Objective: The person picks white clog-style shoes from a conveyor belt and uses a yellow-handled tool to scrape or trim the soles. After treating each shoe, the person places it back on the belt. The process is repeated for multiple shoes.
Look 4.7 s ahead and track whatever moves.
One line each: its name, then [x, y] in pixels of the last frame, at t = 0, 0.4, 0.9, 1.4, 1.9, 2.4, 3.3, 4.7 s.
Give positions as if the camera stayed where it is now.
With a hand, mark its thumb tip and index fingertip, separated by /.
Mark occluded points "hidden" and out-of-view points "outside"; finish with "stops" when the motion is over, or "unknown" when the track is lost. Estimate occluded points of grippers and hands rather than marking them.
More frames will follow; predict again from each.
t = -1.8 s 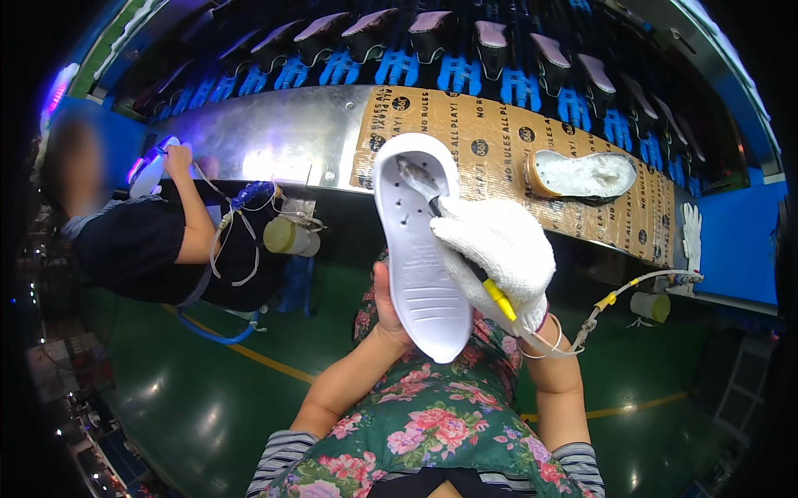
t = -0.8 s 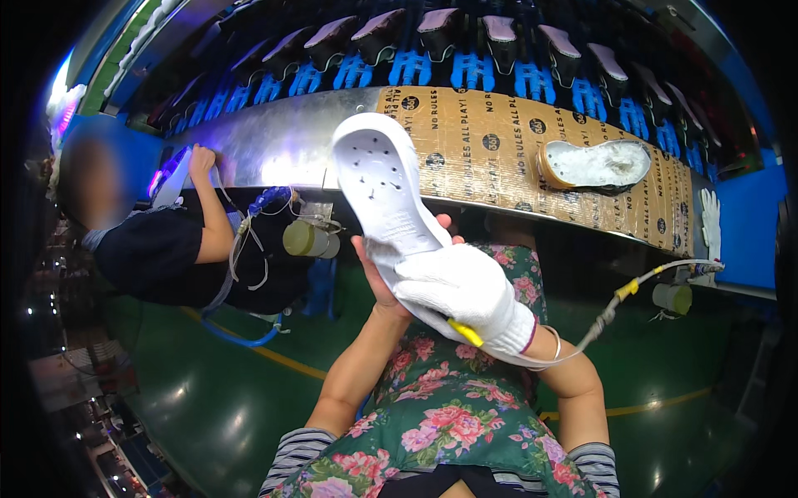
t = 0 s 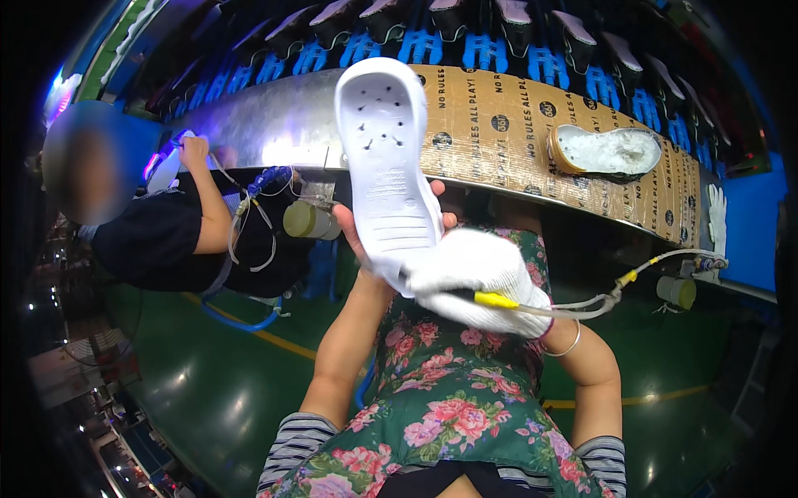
white clog-style shoe sole: [388, 177] [404, 167] [449, 175] [448, 167] [428, 150] [436, 156] [431, 166] hidden
yellow-handled brush tool with hose: [455, 291] [446, 281] [439, 313] [448, 318] [455, 281] [459, 266] [460, 264] [517, 230]
left hand: [324, 206]/[413, 163] [318, 186]/[440, 173] [345, 181]/[464, 180] [341, 177]/[463, 182] [339, 167]/[456, 159] [353, 161]/[457, 163] [367, 174]/[448, 164] unknown
right hand: [427, 299]/[416, 286] [430, 289]/[420, 279] [429, 323]/[412, 310] [429, 332]/[422, 321] [435, 288]/[431, 278] [440, 281]/[435, 265] [440, 275]/[436, 261] [503, 231]/[499, 217]

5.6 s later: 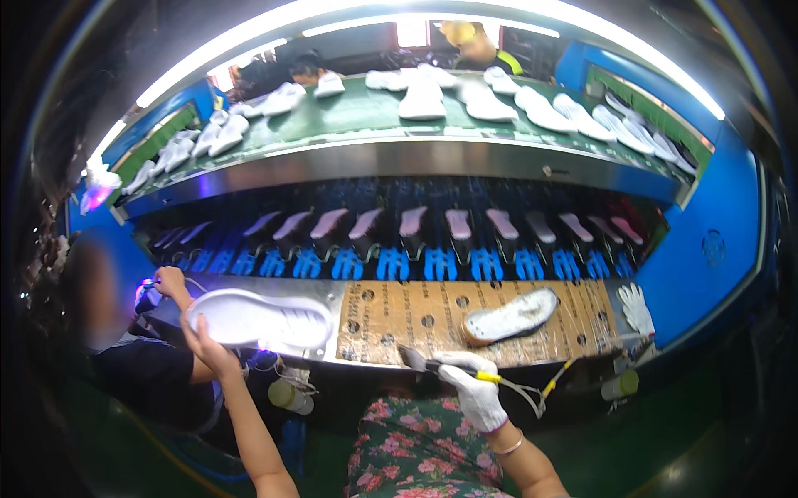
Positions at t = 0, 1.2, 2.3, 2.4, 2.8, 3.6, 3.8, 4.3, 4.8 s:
white clog-style shoe sole: [259, 320] [390, 398] [355, 386] [348, 381] [333, 372] [354, 362] [367, 370] [395, 381] [341, 343]
yellow-handled brush tool with hose: [451, 367] [403, 378] [383, 412] [384, 425] [385, 428] [382, 438] [391, 445] [388, 436] [429, 381]
left hand: [200, 317]/[195, 303] [350, 393]/[402, 376] [308, 383]/[370, 367] [303, 383]/[374, 376] [291, 380]/[354, 364] [305, 352]/[380, 361] [322, 355]/[390, 367] [382, 359]/[406, 371] [315, 340]/[337, 321]
right hand: [442, 371]/[438, 361] [402, 384]/[387, 369] [381, 417]/[367, 406] [377, 433]/[363, 423] [376, 439]/[366, 427] [375, 444]/[364, 435] [383, 458]/[371, 449] [387, 441]/[372, 435] [418, 384]/[415, 372]

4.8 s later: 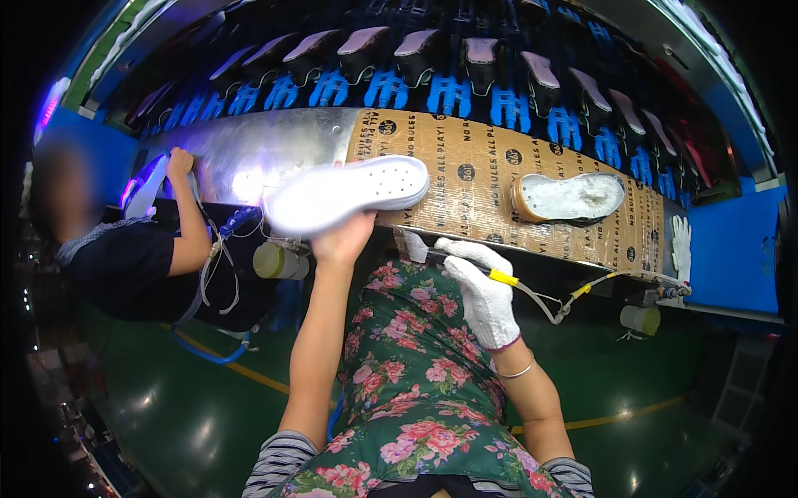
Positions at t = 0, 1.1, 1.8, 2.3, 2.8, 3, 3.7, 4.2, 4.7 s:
white clog-style shoe sole: [347, 194] [411, 266] [377, 242] [356, 229] [358, 215] [373, 213] [445, 236] [433, 226] [416, 203]
yellow-handled brush tool with hose: [463, 261] [426, 309] [405, 320] [419, 306] [404, 345] [405, 329] [426, 347] [412, 348] [426, 298]
left hand: [312, 188]/[343, 161] [374, 288]/[420, 258] [330, 252]/[402, 221] [309, 246]/[387, 209] [301, 238]/[394, 207] [297, 237]/[409, 220] [337, 212]/[438, 215] [335, 208]/[436, 212] [338, 191]/[431, 195]
right hand: [448, 264]/[445, 245] [415, 309]/[395, 295] [389, 319]/[378, 304] [402, 318]/[392, 307] [394, 353]/[375, 349] [396, 331]/[383, 325] [405, 353]/[397, 346] [400, 354]/[387, 349] [407, 311]/[403, 294]

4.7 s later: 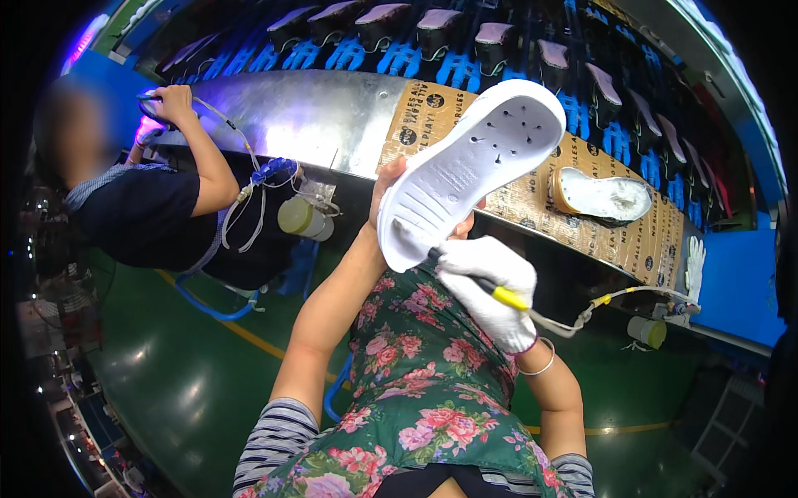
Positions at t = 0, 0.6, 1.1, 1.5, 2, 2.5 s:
white clog-style shoe sole: [464, 174] [449, 203] [430, 192] [439, 175] outside hidden
yellow-handled brush tool with hose: [464, 269] [495, 245] [449, 299] [458, 267] [542, 257] [522, 251]
left hand: [388, 149]/[479, 169] [392, 182]/[458, 186] [377, 178]/[449, 182] [374, 171]/[453, 167] outside unknown
right hand: [441, 281]/[442, 261] [478, 246]/[478, 231] [434, 311]/[431, 300] [438, 277]/[436, 260] [537, 257]/[536, 243] [510, 249]/[508, 235]

